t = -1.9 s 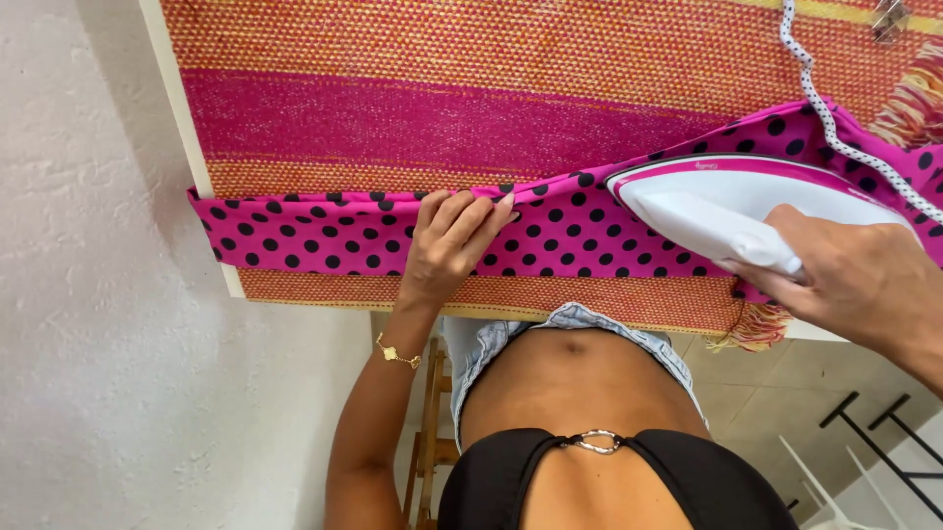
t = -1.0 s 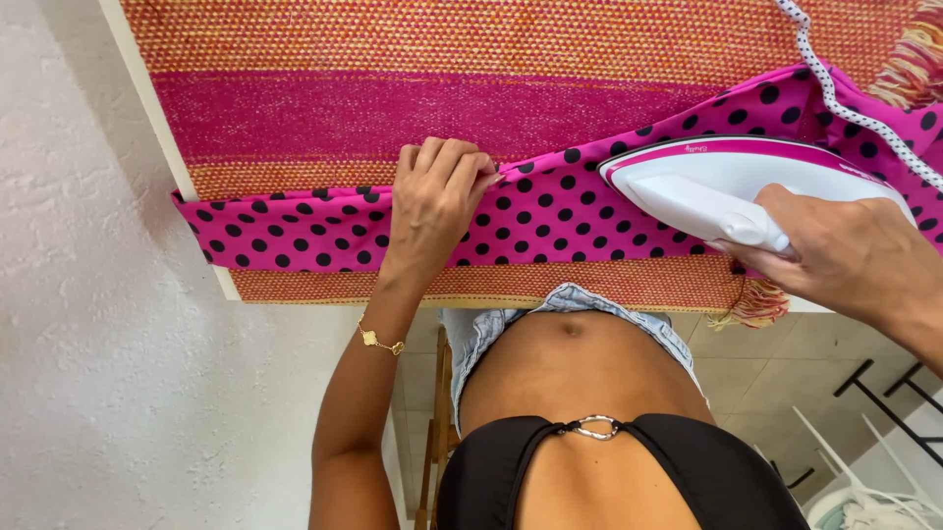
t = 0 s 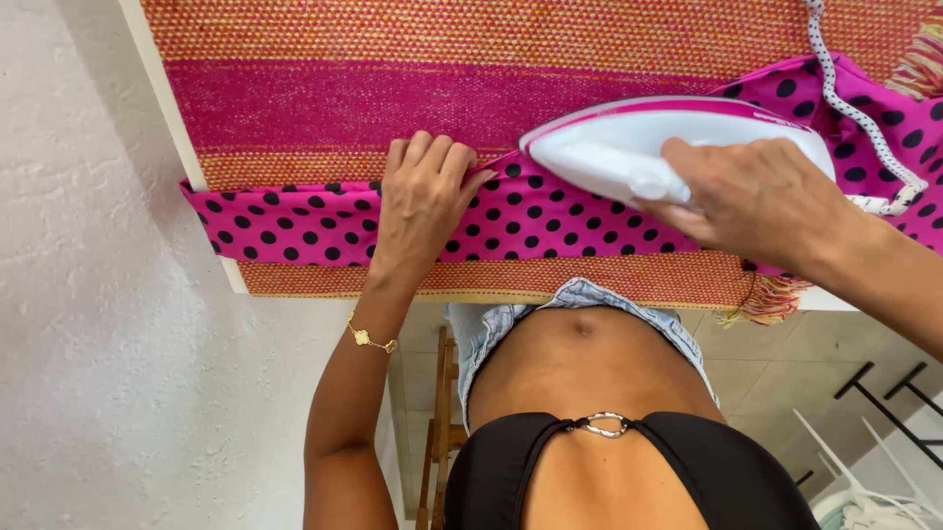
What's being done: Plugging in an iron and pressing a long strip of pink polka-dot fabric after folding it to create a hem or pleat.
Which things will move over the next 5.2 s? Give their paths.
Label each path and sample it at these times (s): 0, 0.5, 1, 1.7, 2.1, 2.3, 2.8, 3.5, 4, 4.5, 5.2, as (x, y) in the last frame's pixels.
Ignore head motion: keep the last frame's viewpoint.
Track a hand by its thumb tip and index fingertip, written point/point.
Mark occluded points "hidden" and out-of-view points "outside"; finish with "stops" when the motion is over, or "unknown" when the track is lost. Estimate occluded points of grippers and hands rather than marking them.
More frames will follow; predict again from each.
white and pink iron: (678, 155) (661, 175) (648, 167) (641, 177) (664, 192) (670, 194) (671, 178) (577, 182) (509, 170) (530, 258) (691, 175)
pink polka-dot fabric: (572, 218) (541, 242) (540, 240) (504, 254) (499, 243) (506, 242) (519, 234) (488, 259) (438, 276) (425, 231) (584, 245)
left hand: (496, 167)/(463, 168) (486, 161)/(455, 165) (465, 184)/(435, 170) (427, 189)/(412, 182) (424, 194)/(411, 186) (420, 194)/(404, 182) (410, 169)/(400, 170) (396, 180)/(364, 170) (321, 177)/(288, 179) (298, 169)/(268, 188) (505, 192)/(454, 140)
right hand: (649, 207)/(684, 172) (642, 235)/(671, 206) (625, 224)/(651, 187) (620, 231)/(659, 193) (648, 240)/(692, 213) (652, 245)/(695, 216) (658, 228)/(710, 199) (553, 233)/(583, 201) (485, 225)/(517, 192) (518, 311)/(523, 271) (683, 196)/(733, 143)

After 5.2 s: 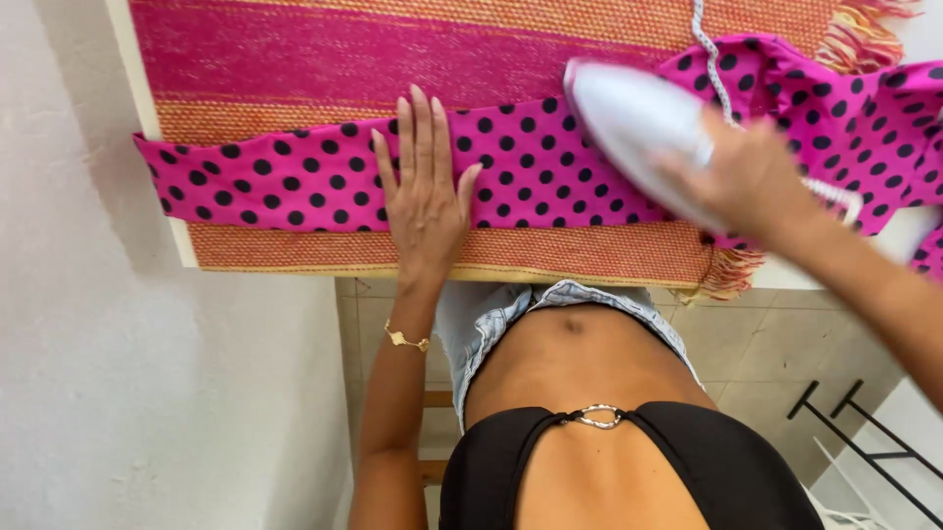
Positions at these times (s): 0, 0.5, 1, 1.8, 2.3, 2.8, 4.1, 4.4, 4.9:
white and pink iron: (659, 141) (608, 194) (502, 207) (467, 195) (628, 97) hidden outside stops
pink polka-dot fabric: (523, 166) (523, 166) (523, 166) (523, 166) (523, 166) (523, 166) (685, 174) (690, 167) (608, 172)
left hand: (484, 157)/(435, 104) (430, 148)/(405, 92) (325, 140)/(293, 80) (307, 136)/(271, 79) (306, 136)/(269, 80) (497, 191)/(510, 134) (445, 177)/(426, 150) (383, 186)/(360, 151) (120, 161)/(131, 159)
right hand: (653, 157)/(693, 114) (594, 231)/(617, 204) (465, 233)/(500, 204) (450, 215)/(465, 202) (601, 90)/(639, 88) unknown

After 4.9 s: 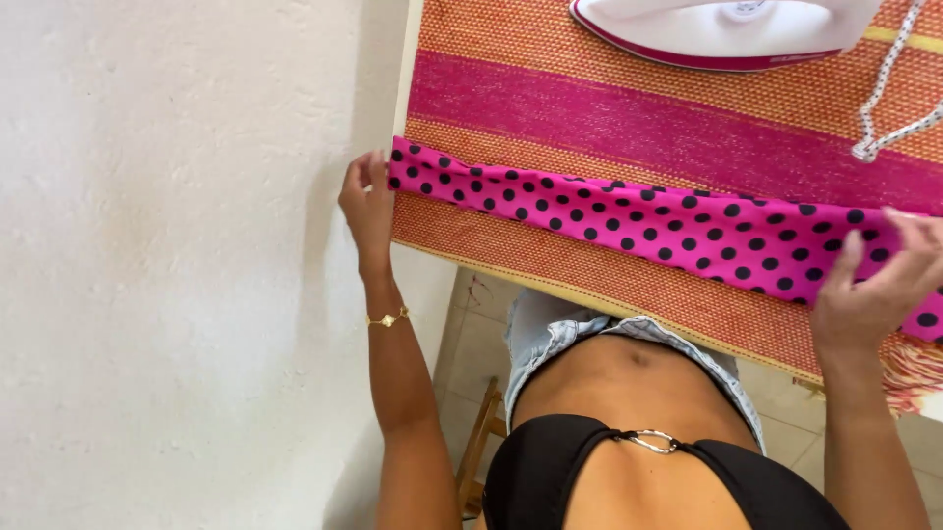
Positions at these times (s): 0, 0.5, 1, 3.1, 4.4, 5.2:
white and pink iron: (725, 26) (725, 26) (725, 26) (911, 67) hidden outside
pink polka-dot fabric: (751, 243) (747, 233) (791, 250) stops
left hand: (377, 156)/(379, 156) (389, 141)/(401, 158) (625, 198)/(648, 182) (731, 255)/(746, 201) outside outside
right hand: (861, 230)/(887, 214) (826, 217)/(930, 187) (890, 238)/(938, 201) (907, 157)/outside unknown

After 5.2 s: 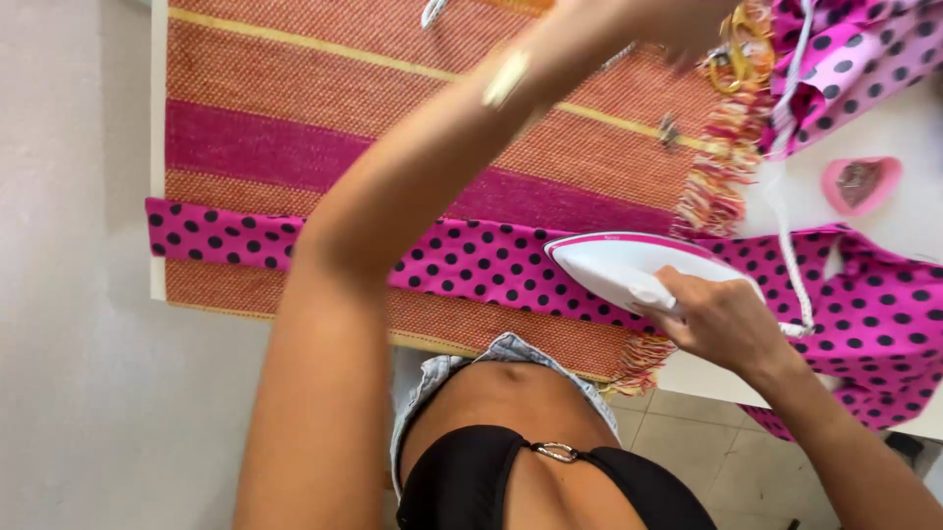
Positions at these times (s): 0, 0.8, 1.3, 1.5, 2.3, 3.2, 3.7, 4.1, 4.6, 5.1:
white and pink iron: (656, 277) (608, 281) (598, 267) (593, 269) (588, 265) (588, 268) (543, 256) (499, 249) (482, 250) (504, 266)
pink polka-dot fabric: (538, 271) (538, 271) (519, 274) (506, 276) (495, 271) (498, 274) (489, 284) (469, 291) (435, 283) (447, 281)
left hand: (640, 42)/(678, 59) (472, 243)/(490, 219) (501, 223)/(480, 220) (469, 234)/(446, 216) (403, 227)/(396, 216) (405, 229)/(394, 217) (399, 214)/(391, 207) (376, 217)/(368, 202) (321, 233)/(332, 210) (308, 249)/(333, 234)
right hand: (649, 310)/(660, 278) (602, 311)/(624, 295) (598, 301)/(625, 284) (577, 298)/(606, 280) (581, 301)/(611, 280) (577, 299)/(606, 281) (525, 280)/(554, 269) (475, 273)/(503, 255) (467, 278)/(495, 263) (492, 298)/(518, 278)

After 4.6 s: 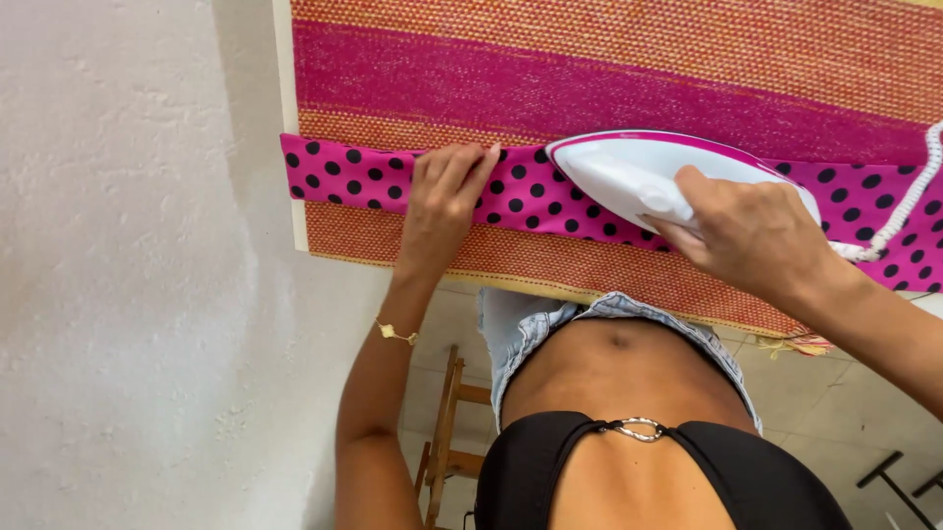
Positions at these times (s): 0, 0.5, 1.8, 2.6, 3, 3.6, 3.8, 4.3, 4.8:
white and pink iron: (678, 185) (701, 204) (612, 149) (785, 215) (703, 188) (536, 160) (501, 169) (447, 178) (426, 181)
pink polka-dot fabric: (619, 230) (635, 226) (635, 226) (635, 226) (627, 235) (559, 225) (530, 228) (619, 191) (606, 191)
left hand: (473, 172)/(493, 145) (460, 192)/(493, 174) (468, 201)/(443, 160) (412, 185)/(408, 156) (358, 158)/(328, 143) (321, 144)/(301, 176) (290, 145)/(303, 157) (279, 148)/(284, 156) (274, 153)/(284, 158)
right hand: (656, 222)/(694, 201) (684, 244)/(719, 219) (597, 186)/(630, 161) (788, 249)/(821, 215) (683, 228)/(717, 194) (515, 199)/(548, 172) (477, 198)/(512, 173) (432, 213)/(452, 184) (402, 208)/(433, 179)

